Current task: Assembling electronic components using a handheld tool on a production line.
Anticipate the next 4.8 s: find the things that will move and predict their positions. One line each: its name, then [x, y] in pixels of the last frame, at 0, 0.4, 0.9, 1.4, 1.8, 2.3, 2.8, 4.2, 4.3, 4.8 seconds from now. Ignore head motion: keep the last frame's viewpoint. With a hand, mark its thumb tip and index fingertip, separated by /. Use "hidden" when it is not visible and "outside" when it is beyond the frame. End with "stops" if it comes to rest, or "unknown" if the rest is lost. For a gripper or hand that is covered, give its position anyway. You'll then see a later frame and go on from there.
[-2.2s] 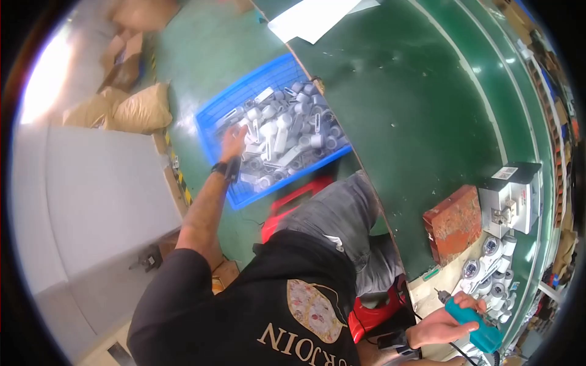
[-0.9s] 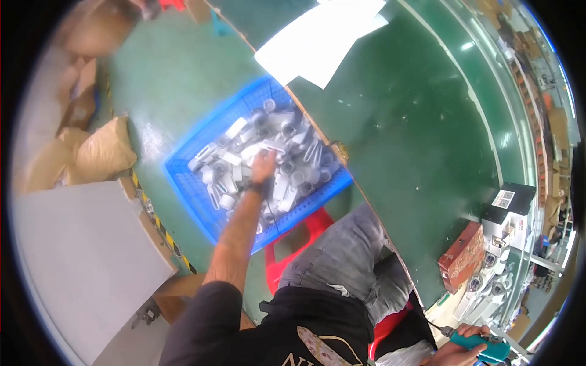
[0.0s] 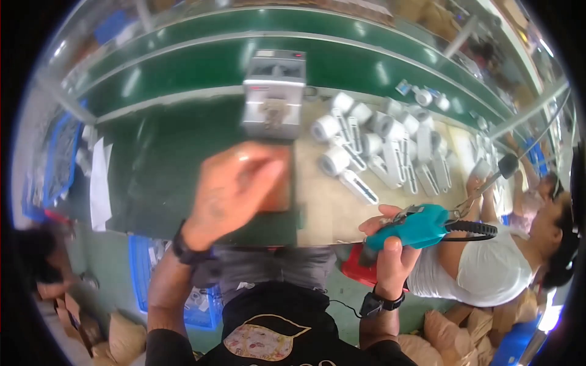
teal electric screwdriver: [409, 230] [418, 237] [392, 212] [370, 148] [304, 69] [304, 81] [322, 120] [313, 86] [332, 112] [321, 136]
white handheld fan: [346, 172] [348, 173] [299, 173] [286, 176] [279, 175] [284, 174] [283, 175] [284, 173] [289, 173] [282, 174]
left hand: [272, 167]/[270, 163] [355, 202]/[359, 185] [280, 191]/[287, 173] [283, 186]/[281, 174] [284, 188]/[281, 161] [284, 186]/[281, 164] [284, 189]/[281, 158] [276, 175]/[277, 162] [280, 175]/[283, 161] [276, 179]/[279, 164]
right hand: [394, 243]/[388, 207] [401, 248]/[388, 215] [371, 227]/[364, 193] [386, 154]/[346, 135] [284, 63]/[280, 71] [279, 82]/[278, 93] [298, 124]/[296, 121] [287, 85]/[282, 96] [314, 109]/[302, 113] [301, 142]/[295, 138]

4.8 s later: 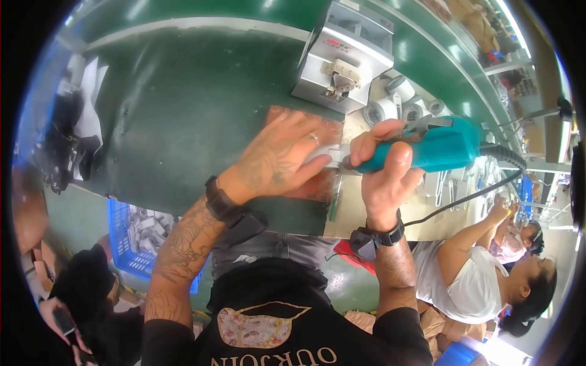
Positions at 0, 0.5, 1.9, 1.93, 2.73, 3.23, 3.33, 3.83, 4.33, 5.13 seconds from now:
teal electric screwdriver: [424, 150] [415, 158] [438, 270] [436, 269] [425, 218] [435, 188] [448, 199] [443, 171] [437, 164] [436, 165]
white handheld fan: [331, 156] [339, 165] [162, 67] stops
white handheld fan: hidden hidden [431, 167] [427, 166] [326, 193] [358, 175] [365, 180] [344, 174] stops
left hand: [322, 160]/[329, 141] [329, 167]/[335, 146] [427, 148]/[411, 139] [423, 149]/[408, 139] [340, 173]/[336, 150] [337, 176]/[335, 160] [339, 180]/[338, 162] [336, 178]/[337, 156] [329, 181]/[332, 155] [330, 183]/[328, 159]
right hand: [407, 155]/[377, 128] [408, 161]/[377, 144] [415, 282]/[405, 244] [413, 277]/[404, 241] [424, 231]/[397, 187] [426, 185]/[412, 156] [442, 199]/[422, 161] [445, 181]/[399, 125] [423, 171]/[381, 120] [420, 169]/[383, 118]

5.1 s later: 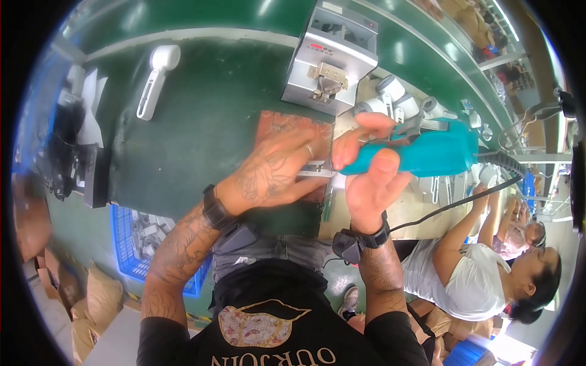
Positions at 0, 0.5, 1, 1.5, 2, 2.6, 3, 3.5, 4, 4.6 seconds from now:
teal electric screwdriver: [414, 154] [414, 63] [383, 59] [409, 116] [404, 119] [394, 103] [390, 53] [418, 142] [388, 144] [383, 162]
white handheld fan: [322, 170] [328, 160] [322, 155] [326, 156] [323, 156] [323, 157] [320, 155] [325, 154] [306, 155] [316, 153]
left hand: [317, 181]/[314, 158] [317, 169]/[321, 143] [315, 167]/[318, 137] [316, 167]/[322, 134] [315, 169]/[314, 146] [316, 166]/[316, 142] [318, 165]/[324, 133] [313, 157]/[317, 137] [303, 163]/[317, 134] [308, 157]/[316, 140]
right hand: [394, 158]/[360, 114] [395, 46]/[367, 40] [360, 51]/[342, 54] [385, 111]/[362, 97] [382, 117]/[357, 110] [372, 99]/[351, 98] [358, 39]/[342, 48] [401, 134]/[373, 112] [358, 148]/[358, 124] [349, 169]/[365, 144]

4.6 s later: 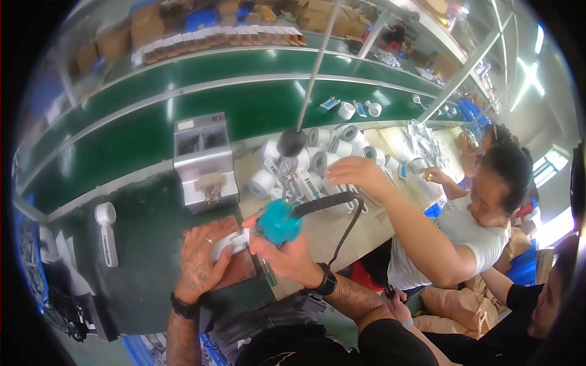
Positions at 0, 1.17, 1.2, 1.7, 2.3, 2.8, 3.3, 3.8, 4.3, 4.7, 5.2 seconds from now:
teal electric screwdriver: [277, 223] [289, 229] [289, 228] [277, 233] [315, 234] [290, 225] [275, 220] [268, 211] [345, 271] [346, 271] [349, 264]
white handheld fan: [233, 242] [238, 233] [237, 233] [228, 240] [242, 235] [252, 244] [249, 247] [240, 246] [131, 229] [115, 234] [115, 234]
white handheld fan: hidden [300, 172] [300, 172] [300, 172] [300, 172] [300, 172] [300, 172] [300, 172] [300, 172] [300, 172] [282, 204]
left hand: [229, 248]/[227, 234] [232, 247]/[231, 224] [231, 247]/[229, 225] [226, 249]/[223, 232] [235, 249]/[231, 229] [238, 250]/[241, 233] [242, 254]/[242, 240] [239, 252]/[237, 234] [138, 245]/[126, 236] [302, 180]/[280, 178] [276, 219]/[265, 211]
right hand: [253, 244]/[256, 219] [268, 249]/[267, 230] [269, 249]/[267, 228] [266, 252]/[266, 231] [295, 251]/[282, 225] [274, 242]/[253, 212] [255, 236]/[244, 219] [242, 232]/[238, 224] [336, 291]/[313, 264] [328, 298]/[307, 267] [333, 287]/[314, 258]

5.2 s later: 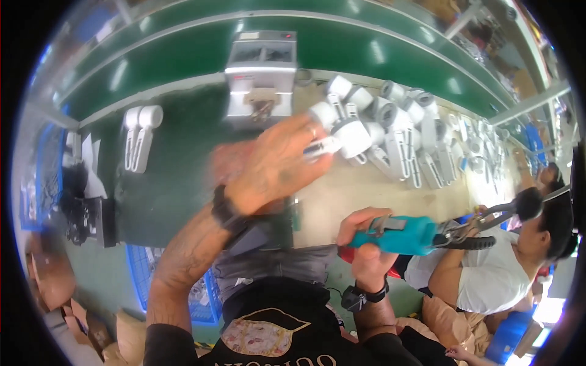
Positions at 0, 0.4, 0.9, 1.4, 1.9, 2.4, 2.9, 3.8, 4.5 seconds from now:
teal electric screwdriver: [392, 235] [376, 161] [283, 50] [320, 97] [310, 107] [301, 59] [298, 73] [277, 114] [353, 231]
white handheld fan: [339, 142] [287, 177] [272, 169] [280, 167] [276, 169] [276, 167] [275, 170] hidden [175, 116]
left hand: [327, 155]/[317, 143] [269, 183]/[269, 168] [275, 178]/[272, 153] [275, 179]/[271, 156] [274, 179]/[268, 161] [272, 177]/[268, 154] [269, 175]/[268, 150] [256, 170]/[257, 151] [196, 135]/[189, 120]
right hand: [367, 256]/[355, 214] [352, 174]/[325, 137] [258, 52]/[255, 60] [290, 96]/[284, 95] [280, 115]/[276, 117] [267, 59]/[265, 65] [268, 74]/[262, 81] [251, 144]/[255, 132] [309, 254]/[314, 216]

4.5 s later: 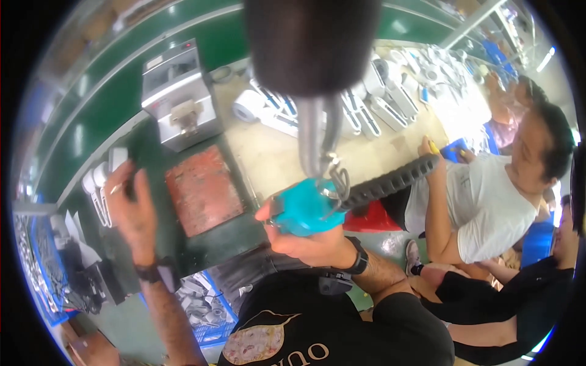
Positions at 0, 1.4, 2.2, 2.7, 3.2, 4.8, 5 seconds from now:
teal electric screwdriver: [305, 209] [271, 133] [215, 117] [213, 122] [212, 125] [169, 74] [211, 85]
white handheld fan: [118, 167] [115, 180] stops
white handheld fan: [263, 113] [232, 171] [229, 179] [232, 181] [232, 181] [227, 170] [233, 164]
left hand: [140, 175]/[129, 165] [222, 188]/[212, 168] [225, 188]/[207, 163] [226, 187]/[210, 177] [224, 187]/[210, 163] [229, 183]/[215, 159] [228, 179]/[214, 160]
right hand: [267, 248]/[259, 209] [238, 156]/[240, 140] [191, 133]/[191, 121] [184, 148]/[187, 127] [184, 149]/[184, 127] [155, 87]/[158, 93] [182, 103]/[184, 105]

